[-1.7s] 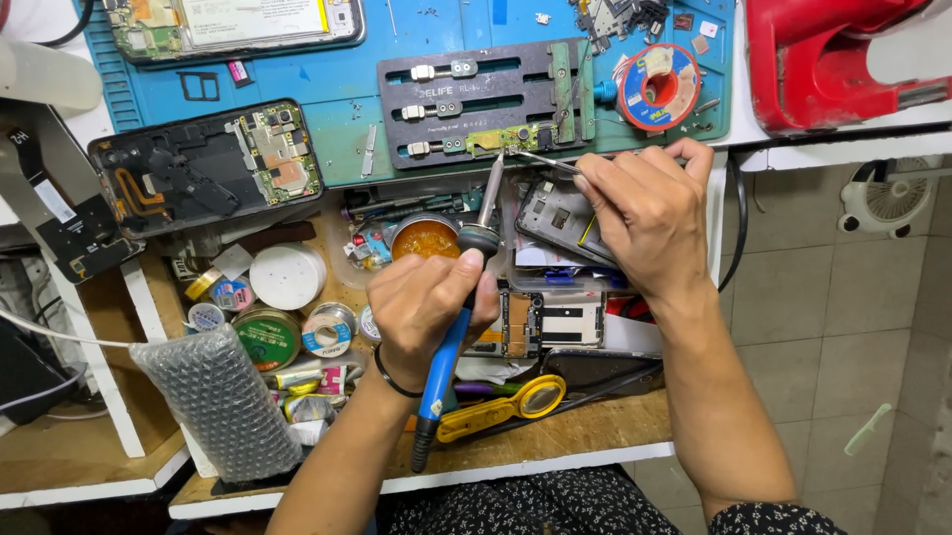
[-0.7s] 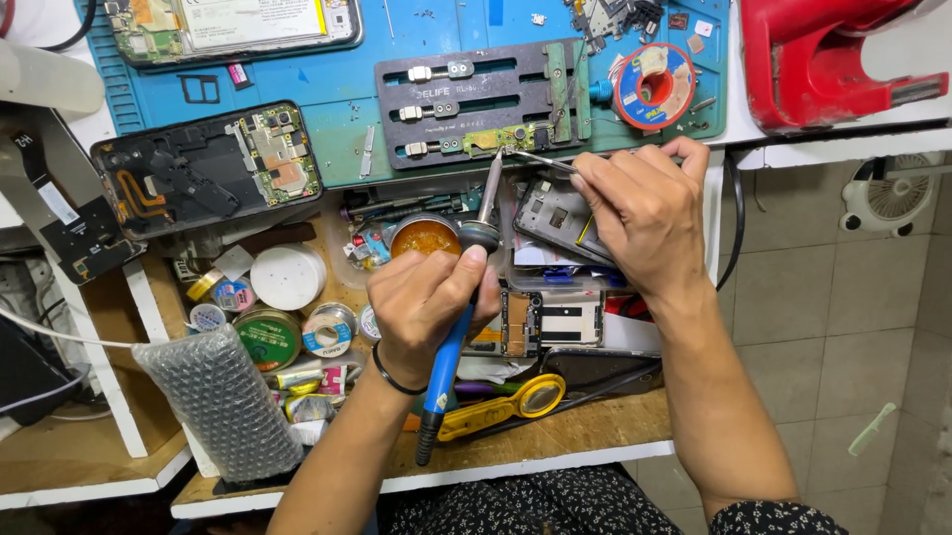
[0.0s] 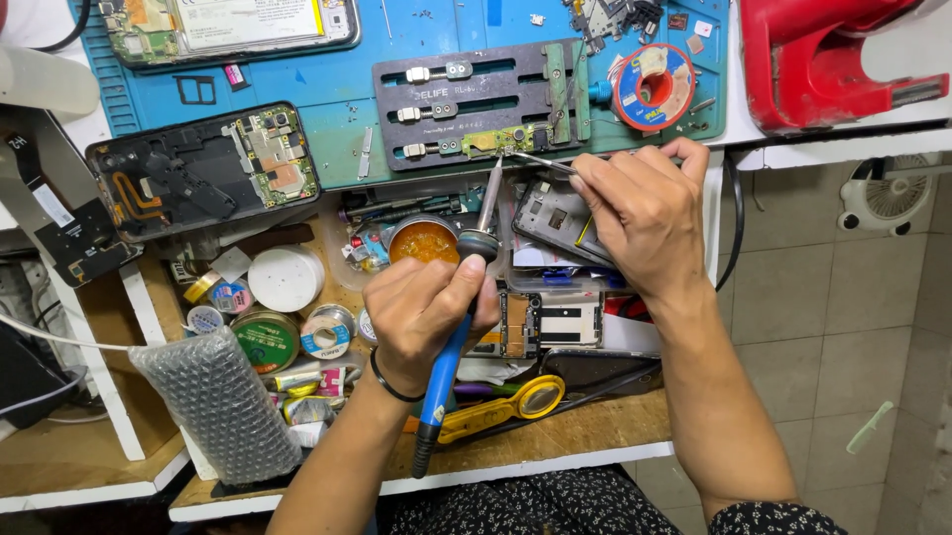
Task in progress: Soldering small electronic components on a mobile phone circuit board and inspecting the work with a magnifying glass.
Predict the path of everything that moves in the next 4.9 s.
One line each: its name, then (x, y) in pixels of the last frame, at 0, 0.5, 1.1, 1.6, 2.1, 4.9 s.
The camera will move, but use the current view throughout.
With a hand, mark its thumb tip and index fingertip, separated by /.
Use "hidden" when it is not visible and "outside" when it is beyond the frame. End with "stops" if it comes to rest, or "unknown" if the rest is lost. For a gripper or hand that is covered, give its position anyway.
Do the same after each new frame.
blue-handled soldering iron: (460, 327) (461, 324) (380, 350) (371, 303) (350, 351) hidden
metal tweezers: (567, 171) (568, 169) (595, 159) (623, 172) (692, 175) hidden
left hand: (492, 274)/(491, 266) (492, 272)/(491, 262) (410, 318)/(393, 303) (394, 326)/(362, 297) (384, 333)/(351, 338) (403, 303)/(398, 258)
right hand: (572, 175)/(571, 174) (573, 174)/(574, 173) (604, 171)/(603, 174) (623, 178)/(621, 180) (684, 184)/(684, 186) outside

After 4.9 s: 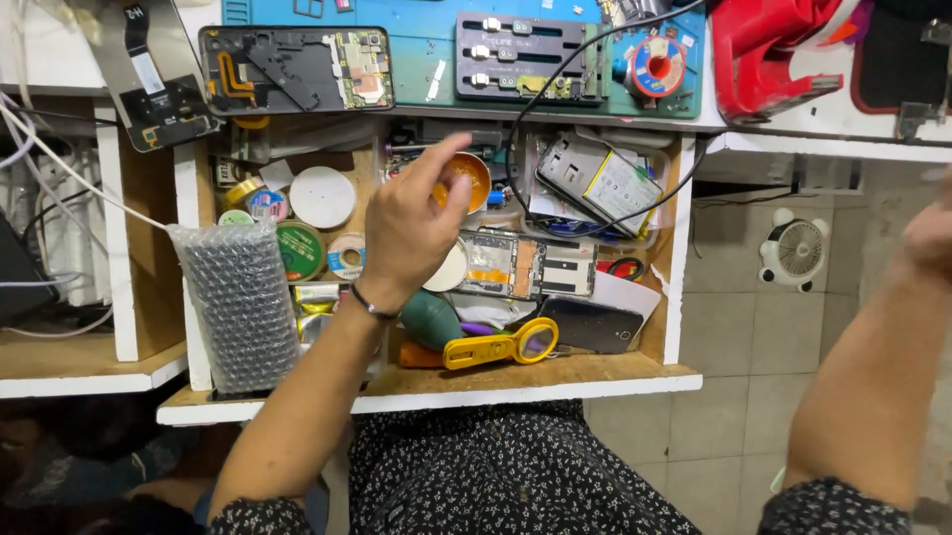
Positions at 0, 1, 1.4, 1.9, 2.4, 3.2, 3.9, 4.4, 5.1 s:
metal tweezers: hidden (602, 153) (687, 139) (659, 125) (646, 153) (656, 160) (655, 164) (650, 165) (660, 176)
yellow magnifying glass: (509, 346) (507, 341) (476, 270) (517, 133) (512, 160) (517, 162) (514, 166) (511, 168) (511, 179)
left hand: (465, 173)/(467, 134) (491, 337)/(497, 324) (467, 291)/(475, 240) (525, 138)/(517, 96) (517, 140)/(510, 98) (523, 144)/(517, 105) stops
right hand: outside/(917, 210) (568, 154)/(569, 68) (670, 97)/(650, 92) (626, 121)/(639, 120) (612, 147)/(631, 152) (618, 149)/(640, 161) (617, 154)/(639, 163) (615, 156)/(634, 166) (614, 164)/(636, 176)

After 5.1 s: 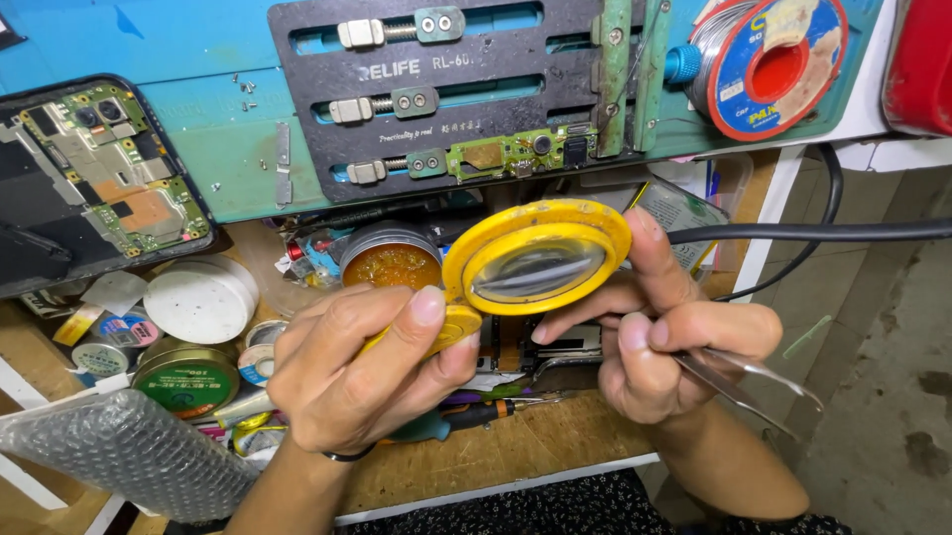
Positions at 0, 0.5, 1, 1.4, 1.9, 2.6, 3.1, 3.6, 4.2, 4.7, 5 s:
metal tweezers: (720, 373) (725, 374) (725, 375) (718, 373) (722, 373) (733, 380) (726, 365) (728, 366) (732, 389) (754, 423) (744, 416)
yellow magnifying glass: (467, 297) (470, 298) (468, 298) (465, 295) (468, 295) (472, 306) (473, 291) (474, 293) (477, 303) (481, 349) (474, 342)
left hand: (467, 329)/(431, 305) (470, 328)/(436, 303) (469, 328)/(436, 305) (467, 326)/(433, 303) (467, 325)/(434, 304) (468, 330)/(438, 313) (473, 321)/(440, 297) (474, 322)/(440, 301) (475, 329)/(441, 304) (490, 351)/(449, 336) (483, 347)/(443, 328)
right hand: (638, 319)/(676, 346) (642, 320)/(678, 345) (646, 322)/(682, 346) (641, 320)/(684, 347) (646, 319)/(682, 345) (646, 325)/(679, 350) (649, 317)/(680, 339) (653, 316)/(686, 342) (650, 331)/(684, 357) (673, 360)/(718, 383) (666, 364)/(704, 375)

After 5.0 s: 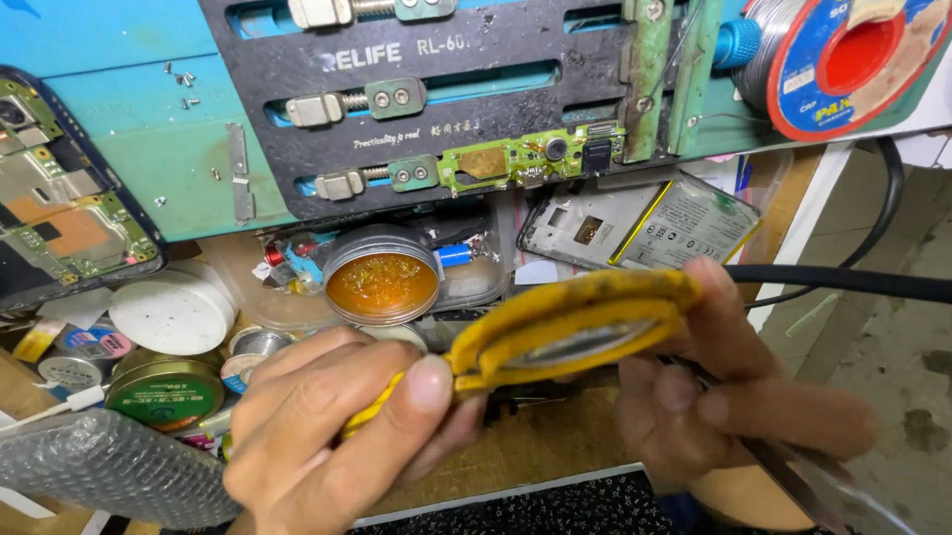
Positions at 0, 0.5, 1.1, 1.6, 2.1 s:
metal tweezers: (781, 464) (747, 417) outside outside outside
yellow magnifying glass: (469, 366) (465, 309) (519, 445) (496, 532) (496, 532)
left hand: (478, 377)/(428, 374) (467, 340)/(424, 318) (512, 474)/(486, 441) outside outside
right hand: (688, 396)/(732, 410) (652, 336)/(674, 218) outside outside unknown

